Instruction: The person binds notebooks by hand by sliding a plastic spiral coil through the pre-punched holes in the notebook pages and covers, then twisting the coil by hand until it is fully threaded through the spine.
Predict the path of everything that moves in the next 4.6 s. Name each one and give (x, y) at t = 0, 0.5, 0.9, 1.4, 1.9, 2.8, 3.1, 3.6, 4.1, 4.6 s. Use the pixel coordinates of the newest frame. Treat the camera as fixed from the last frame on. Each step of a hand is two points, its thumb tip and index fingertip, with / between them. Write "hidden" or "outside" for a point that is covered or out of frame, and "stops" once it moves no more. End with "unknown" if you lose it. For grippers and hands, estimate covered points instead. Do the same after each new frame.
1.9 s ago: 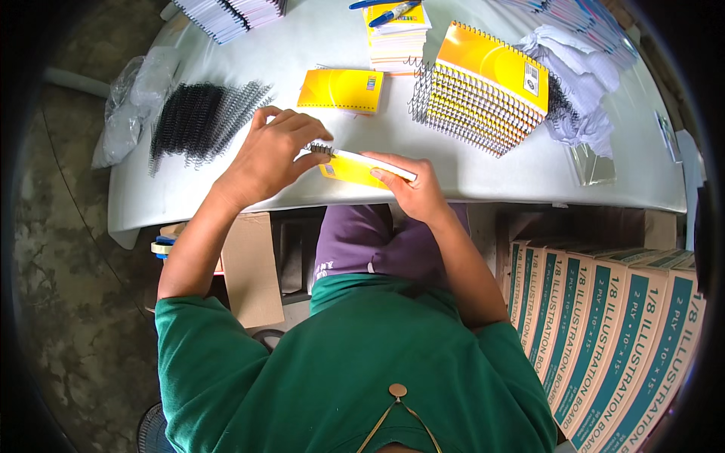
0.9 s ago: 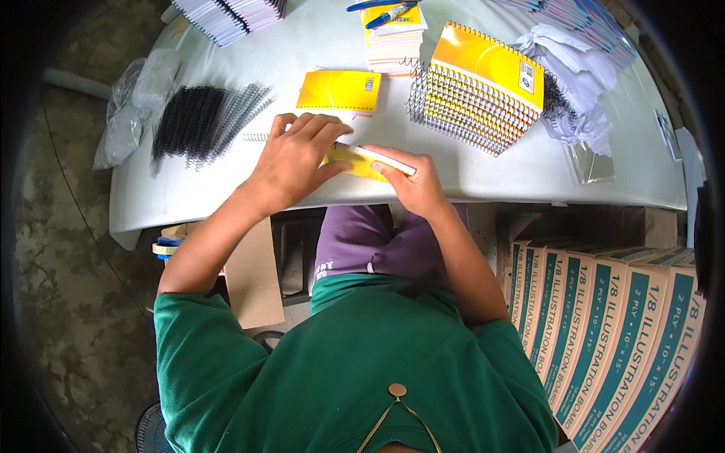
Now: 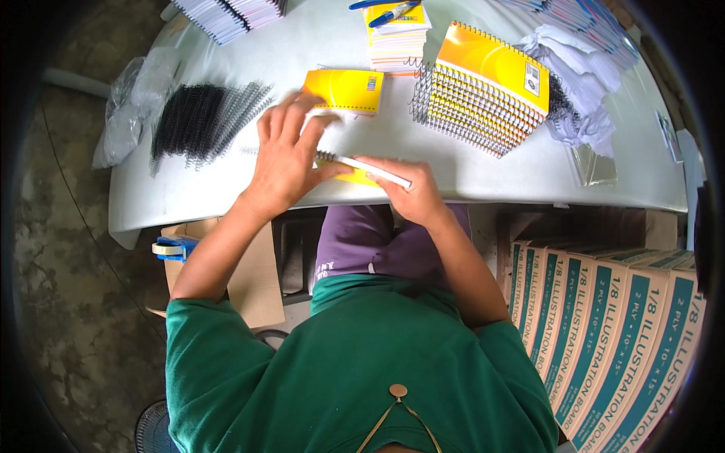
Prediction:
yellow notebook: (360, 172) (352, 180) (357, 187) (359, 180) (364, 177) (373, 172) (396, 188) (499, 61) stops
yellow notebook: (342, 89) (342, 89) (342, 89) (342, 89) (342, 89) (342, 89) (342, 89) (342, 89) (338, 90) (398, 155)
black spiral coil: (300, 153) (309, 156) (313, 162) (330, 164) (334, 161) (356, 158) (380, 162) (490, 79) stops
left hand: (343, 166)/(334, 114) (369, 252)/(355, 190) (370, 223)/(319, 155) (384, 274)/(382, 201) (398, 222)/(357, 133) (390, 175)/(396, 166) (414, 182)/(418, 155) (429, 44)/(423, 32) (344, 115)/(350, 87) (257, 97)/(247, 86)
right hand: (372, 177)/(359, 158) (366, 188)/(353, 167) (365, 196)/(361, 149) (358, 195)/(368, 141) (360, 182)/(381, 125) (369, 171)/(392, 115) (390, 172)/(422, 112) (546, 104)/(563, 81) (528, 173)/(561, 143) (409, 171)/(400, 150)

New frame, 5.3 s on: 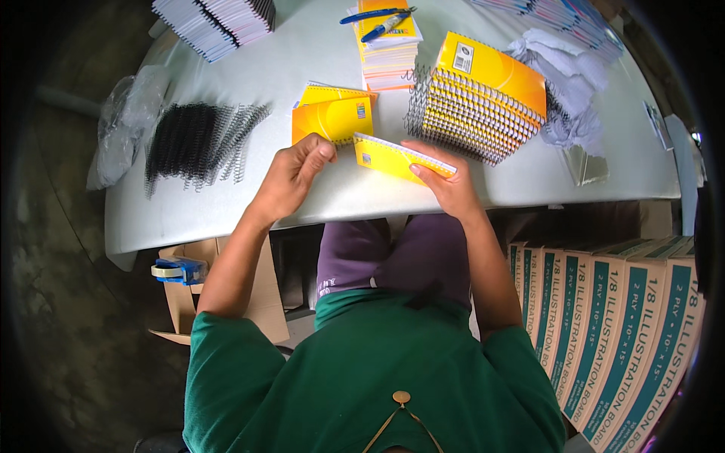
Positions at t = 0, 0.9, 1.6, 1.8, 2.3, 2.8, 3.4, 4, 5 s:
yellow notebook: (402, 160) (393, 169) (378, 198) (379, 198) (366, 211) (371, 178) (386, 187) (504, 72) (490, 69)
yellow notebook: (333, 120) (333, 120) (333, 120) (333, 120) (333, 120) (333, 120) (333, 120) (333, 120) (365, 165)
black spiral coil: (323, 147) (325, 149) (310, 155) (321, 163) (314, 179) (369, 172) (370, 180) (501, 47) (498, 46)
left hand: (328, 148)/(327, 161) (342, 165)/(343, 141) (364, 237)/(339, 173) (370, 265)/(362, 209) (396, 246)/(381, 188) (405, 250)/(401, 199) (411, 198)/(417, 182) (510, 99)/(515, 71) (332, 151)/(351, 154)
right hand: (414, 169)/(405, 146) (406, 178)/(399, 158) (391, 207)/(383, 186) (389, 205)/(380, 185) (370, 214)/(359, 191) (386, 187)/(389, 155) (383, 192)/(390, 153) (573, 105)/(567, 87) (362, 204)/(365, 157)

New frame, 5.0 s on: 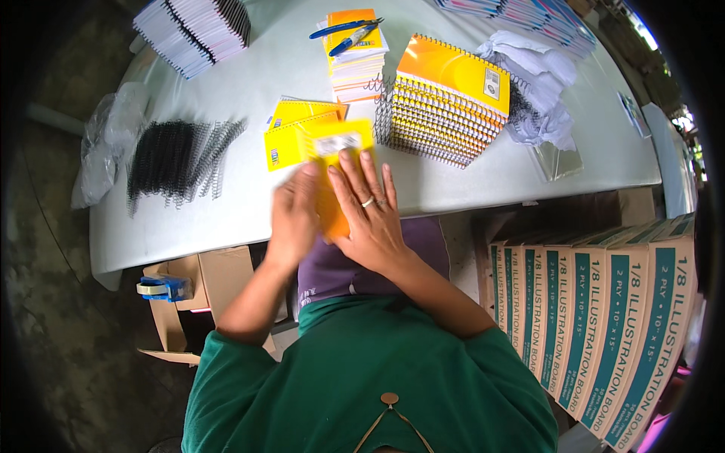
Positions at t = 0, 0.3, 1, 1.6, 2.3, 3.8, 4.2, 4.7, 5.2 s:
yellow notebook: (338, 176) (373, 174) (375, 170) (370, 175) (341, 211) (344, 200) (351, 192) (352, 196) (460, 77)
black spiral coil: hidden (217, 136) (298, 166) (300, 159) (283, 180) (331, 189) (329, 182) (328, 183) (469, 72)
left hand: (303, 164)/(323, 165) (217, 140)/(202, 137) (311, 160)/(310, 176) (322, 170)/(323, 150) (335, 216)/(278, 163) (379, 244)/(371, 192) (371, 196)/(373, 184) (375, 200)/(381, 187) (413, 65)/(412, 31)
right hand: (335, 213)/(335, 168) (383, 187)/(373, 171) (386, 179)/(376, 157) (381, 185)/(371, 166) (354, 218)/(342, 198) (350, 210)/(361, 159) (352, 195)/(368, 150) (355, 195)/(363, 152) (511, 122)/(523, 97)

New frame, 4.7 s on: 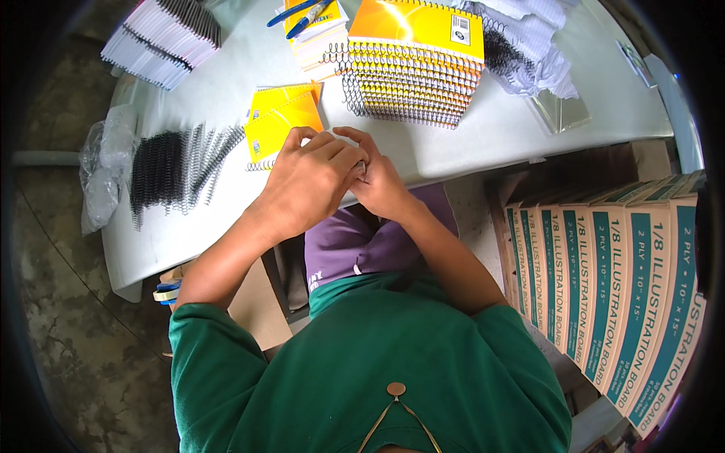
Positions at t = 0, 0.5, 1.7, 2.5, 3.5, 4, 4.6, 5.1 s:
yellow notebook: (334, 176) (408, 25) (415, 26) stops
yellow notebook: (281, 123) (281, 123) (281, 123) (287, 138) (314, 164) (321, 147) (320, 156) (321, 160)
black spiral coil: (306, 166) (415, 17) (406, 47) stops
black spiral coil: hidden hidden hidden hidden (179, 154) (258, 158) (247, 158) (250, 162)
left hand: (357, 176)/(359, 162) (351, 27)/outside (248, 70)/(244, 61) (270, 177)/(275, 171) (174, 149)/(172, 143) (259, 146)/(269, 170) (264, 150)/(264, 147) (272, 168)/(270, 145)
right hand: (340, 173)/(340, 128) (480, 65)/(487, 33) (344, 167)/(334, 136) (316, 140)/(328, 120) (339, 164)/(318, 149) (345, 156)/(327, 137) (339, 163)/(324, 151) (337, 164)/(325, 148)

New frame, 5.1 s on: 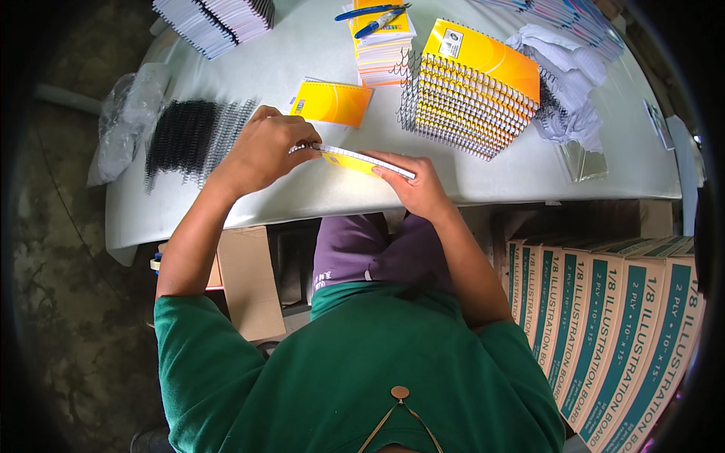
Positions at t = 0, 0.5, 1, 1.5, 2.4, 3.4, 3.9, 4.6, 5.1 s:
yellow notebook: (365, 163) (363, 159) (365, 180) (360, 195) (358, 197) (354, 193) (354, 181) (361, 178) (356, 175)
black spiral coil: (289, 148) (281, 142) (292, 138) (298, 156) (316, 166) (329, 173) (330, 163) (344, 159) (344, 158)
left hand: (311, 160)/(313, 137) (311, 144)/(318, 129) (348, 220)/(321, 158) (361, 219)/(316, 163) (356, 200)/(322, 119) (360, 256)/(356, 197) (390, 236)/(370, 160) (375, 180)/(380, 165) (383, 180)/(386, 164)
right hand: (375, 170)/(367, 152) (376, 168)/(368, 151) (378, 186)/(364, 165) (374, 203)/(358, 180) (363, 200)/(352, 182) (368, 193)/(353, 167) (355, 196)/(346, 170) (356, 179)/(355, 164) (359, 179)/(357, 167)

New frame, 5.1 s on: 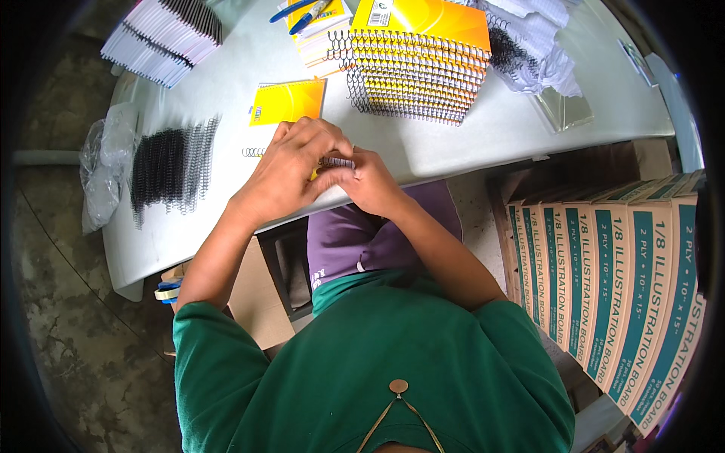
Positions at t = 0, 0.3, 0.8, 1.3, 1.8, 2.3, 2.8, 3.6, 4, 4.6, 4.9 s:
yellow notebook: (321, 170) (323, 171) (351, 155) outside (418, 17) (426, 17) stops
yellow notebook: (288, 101) (288, 101) (288, 101) (288, 101) (288, 101) (318, 129) (324, 155) stops
black spiral coil: (300, 157) (301, 158) (342, 122) outside outside outside stops
black spiral coil: hidden hidden hidden hidden hidden hidden hidden (175, 157) (262, 165) stops
left hand: (346, 170)/(346, 153) (347, 178)/(353, 160) (329, 161)/(313, 107) outside (347, 2)/(345, 19) (297, 121)/(288, 96) (304, 172)/(295, 144) (175, 152)/(168, 151) (273, 150)/(274, 170) (272, 132)/(280, 162) (281, 138)/(283, 154)
right hand: (327, 174)/(322, 162) (330, 173)/(324, 164) (381, 142)/(398, 101) (540, 22)/(537, 9) (475, 32)/(488, 19) (369, 213)/(360, 217) (349, 164)/(346, 146) (354, 157)/(336, 143) (356, 154)/(339, 135) (356, 155)/(340, 138) (356, 155)/(341, 140)

